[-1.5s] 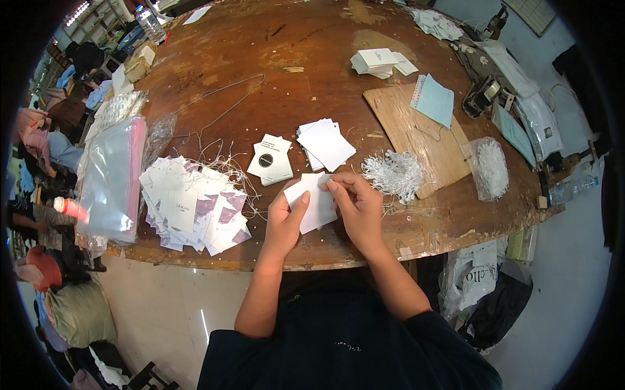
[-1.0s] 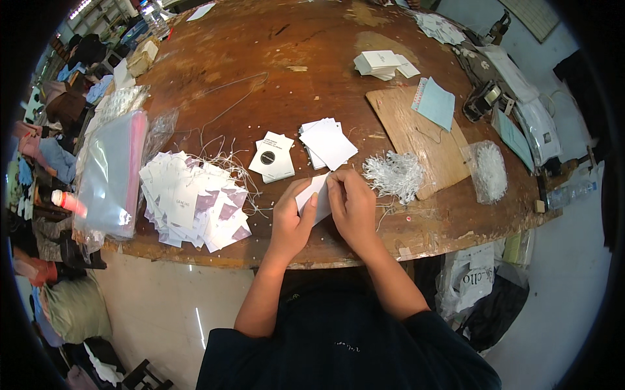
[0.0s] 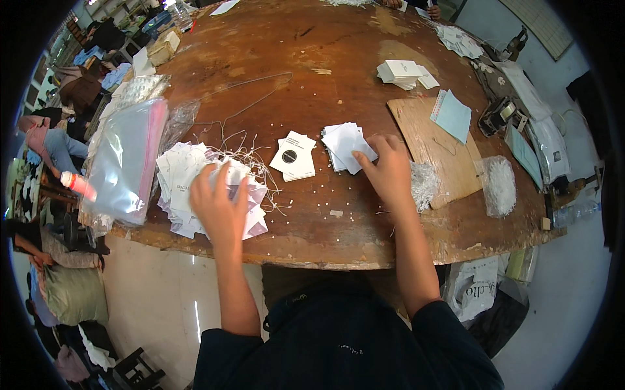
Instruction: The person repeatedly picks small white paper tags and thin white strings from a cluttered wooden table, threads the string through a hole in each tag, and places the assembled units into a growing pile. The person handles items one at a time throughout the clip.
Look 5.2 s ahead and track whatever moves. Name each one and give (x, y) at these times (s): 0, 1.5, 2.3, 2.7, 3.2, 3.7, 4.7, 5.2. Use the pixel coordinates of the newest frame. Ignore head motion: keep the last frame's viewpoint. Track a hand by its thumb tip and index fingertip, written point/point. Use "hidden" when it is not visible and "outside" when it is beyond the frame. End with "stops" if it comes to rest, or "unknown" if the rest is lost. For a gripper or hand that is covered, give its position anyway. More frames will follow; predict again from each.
printed tag with black circle: (291, 156) (293, 149) (346, 153) (375, 156) (379, 159) (380, 166) (380, 170) (394, 199)
white tag with purple front: (351, 146) (349, 139) (357, 176) (361, 182) (360, 181) (361, 190) (361, 194) (366, 214)
thin white string: hidden hidden hidden hidden hidden (429, 197) (425, 211) (439, 200)
left hand: (244, 179)/(229, 164) (293, 158)/(285, 144) (325, 162)/(347, 152) (353, 174)/(354, 160) (350, 174)/(353, 161) (354, 177)/(355, 165) (354, 182)/(356, 171) (360, 199)/(366, 188)
right hand: (357, 154)/(369, 142) (353, 160)/(363, 150) (357, 206)/(371, 184) (360, 211)/(373, 188) (361, 212)/(377, 190) (437, 198)/(440, 186) (458, 208)/(452, 198) (479, 209)/(448, 182)

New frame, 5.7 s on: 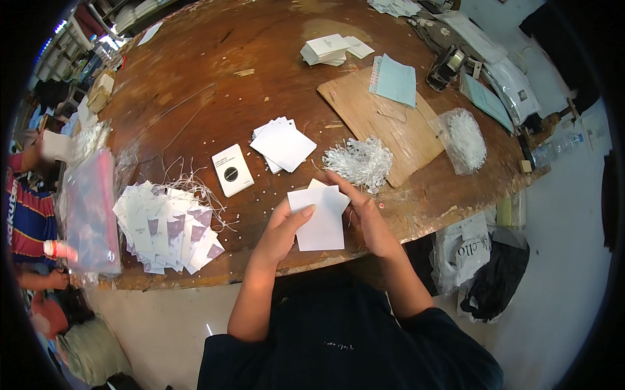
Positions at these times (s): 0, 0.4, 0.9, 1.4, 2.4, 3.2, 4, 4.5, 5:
printed tag with black circle: (340, 201) (338, 204) (325, 195) (297, 182) (301, 185) (292, 207) (167, 223) stops
white tag with purple front: (318, 218) (313, 222) (306, 217) (304, 212) (301, 212) (257, 202) (183, 223) stops
thin white string: (393, 159) (396, 146) (400, 130) (317, 172) (316, 176) (319, 191) hidden hidden hidden
left hand: (307, 207)/(316, 195) (302, 211)/(313, 200) (294, 208)/(301, 192) (293, 205)/(299, 185) (298, 206)/(301, 186) (297, 231)/(306, 218) (256, 177)/(221, 157) (252, 173)/(220, 155) (247, 167)/(219, 151)
right hand: (375, 193)/(324, 172) (377, 185)/(304, 185) (406, 138)/(398, 126) (324, 187)/(325, 188) (316, 188)/(320, 183) (320, 171)/(319, 180) (290, 165)/(301, 150) stops

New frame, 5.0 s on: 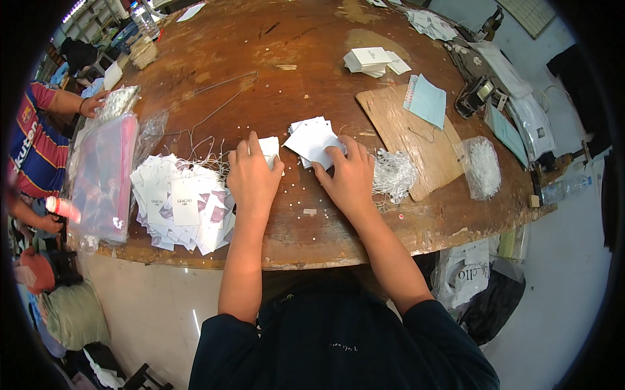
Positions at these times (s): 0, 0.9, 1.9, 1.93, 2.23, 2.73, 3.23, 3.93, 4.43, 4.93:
printed tag with black circle: (267, 152) (259, 147) (329, 165) (329, 165) (331, 164) (330, 162) (331, 163) (332, 164) (335, 166) (350, 180)
white tag with purple front: (314, 142) (314, 141) (327, 193) (327, 193) (325, 191) (324, 191) (325, 195) (325, 196) (327, 197) (334, 208)
left hand: (276, 158)/(252, 138) (274, 142)/(246, 123) (316, 179)/(323, 169) (317, 179)/(323, 169) (317, 177)/(324, 167) (312, 179)/(321, 168) (314, 182)/(320, 170) (317, 183)/(323, 172) (320, 181)/(323, 171) (327, 193)/(335, 182)
right hand: (318, 166)/(329, 153) (319, 163)/(330, 150) (330, 223)/(340, 198) (330, 223)/(340, 198) (328, 220)/(338, 195) (328, 223)/(337, 196) (417, 162)/(416, 152) (405, 157)/(406, 149) (401, 137)/(400, 139) (408, 139)/(403, 136)

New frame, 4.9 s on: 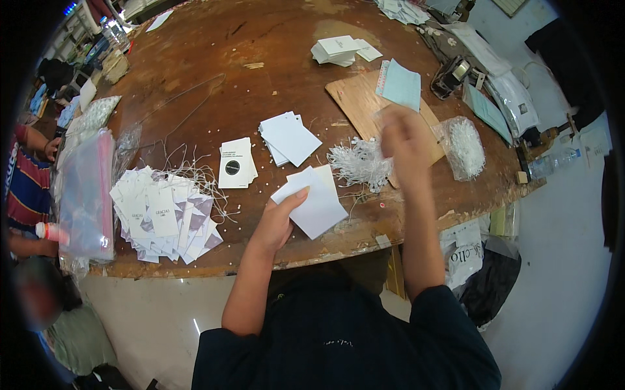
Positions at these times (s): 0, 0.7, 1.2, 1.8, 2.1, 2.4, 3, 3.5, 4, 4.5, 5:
printed tag with black circle: (324, 174) (307, 162) (303, 170) (308, 185) (302, 174) (296, 181) (176, 195) (172, 214) stops
white tag with purple front: (311, 204) (303, 196) (303, 198) (309, 190) (275, 170) (260, 179) (194, 204) (192, 218) stops
thin white string: (381, 132) (382, 157) (313, 167) (317, 164) (323, 173) (322, 180) hidden hidden hidden hidden hidden
printed tag with black circle: (235, 163) (235, 163) (235, 163) (235, 163) (235, 163) (235, 163) (235, 163) (237, 160) (234, 156) (224, 146) (238, 142)
white tag with purple front: (292, 138) (292, 138) (292, 138) (292, 138) (292, 138) (292, 138) (292, 138) (289, 136) (288, 135) (285, 135) (262, 158)
left hand: (302, 189)/(310, 177) (292, 181)/(299, 165) (300, 184)/(308, 175) (310, 191)/(304, 176) (303, 189)/(308, 179) (302, 201)/(308, 194) (201, 197)/(179, 188) (252, 177)/(228, 162) (242, 167)/(220, 147) (224, 156)/(217, 149) (243, 163)/(239, 145)
right hand: (380, 124)/(374, 122) (394, 146)/(390, 156) (313, 174)/(318, 167) (316, 173)/(318, 174) (321, 172)/(315, 177) (319, 171)/(316, 178) (301, 155)/(312, 140) (294, 162)/(306, 146) (294, 161)/(303, 147) (293, 163)/(304, 146) (277, 192)/(278, 159)

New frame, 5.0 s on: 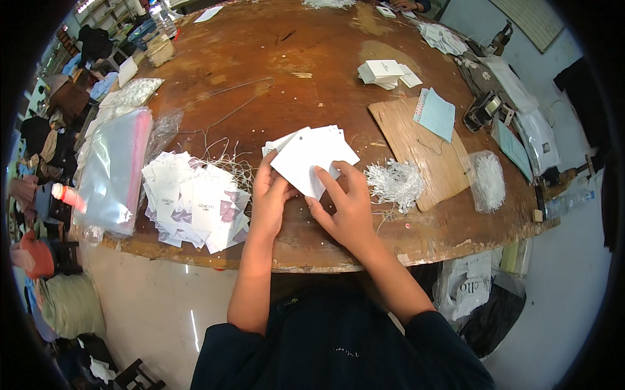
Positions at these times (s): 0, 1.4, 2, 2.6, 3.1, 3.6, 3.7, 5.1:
printed tag with black circle: (284, 145) (302, 146) (304, 150) (315, 157) (320, 163) (404, 209) (403, 207) (313, 170)
white tag with purple front: (306, 164) (300, 173) (302, 178) (307, 184) (313, 190) (384, 221) (382, 219) (317, 195)
thin white string: hidden hidden (399, 166) (436, 149) (434, 149) (471, 155) (481, 154) (336, 168)
left hand: (285, 166)/(282, 148) (286, 167)/(285, 152) (290, 170)/(287, 155) (295, 172)/(295, 158) (305, 179)/(304, 163) (388, 207)/(389, 196) (387, 208)/(388, 196) (312, 186)/(311, 172)
right hand: (313, 198)/(320, 168) (332, 192)/(338, 168) (399, 165)/(398, 160) (444, 148)/(445, 140) (437, 151)/(437, 146) (469, 150)/(471, 144) (487, 153)/(490, 147) (335, 174)/(336, 174)

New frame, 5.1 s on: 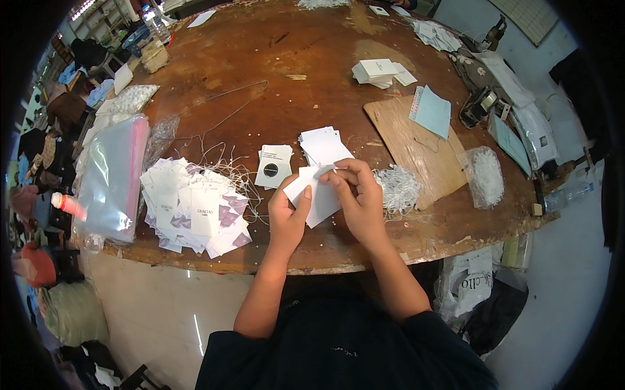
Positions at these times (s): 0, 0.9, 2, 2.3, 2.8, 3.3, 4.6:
printed tag with black circle: (310, 173) (312, 191) (270, 162) (264, 172) (264, 172) (265, 169) (204, 213)
white tag with purple front: (314, 197) (313, 196) (284, 172) (283, 172) (283, 172) (282, 168) (224, 219)
left hand: (309, 188)/(308, 175) (316, 196)/(315, 180) (289, 174)/(270, 161) (249, 191)/(229, 178) (222, 197)/(199, 186) (278, 189)/(254, 165) (282, 168)/(259, 150)
right hand: (332, 176)/(333, 176) (326, 175)/(329, 176) (355, 163)/(364, 159) (328, 177)/(342, 157) (332, 171)/(343, 156) (329, 176)/(341, 159) (329, 178)/(341, 161)

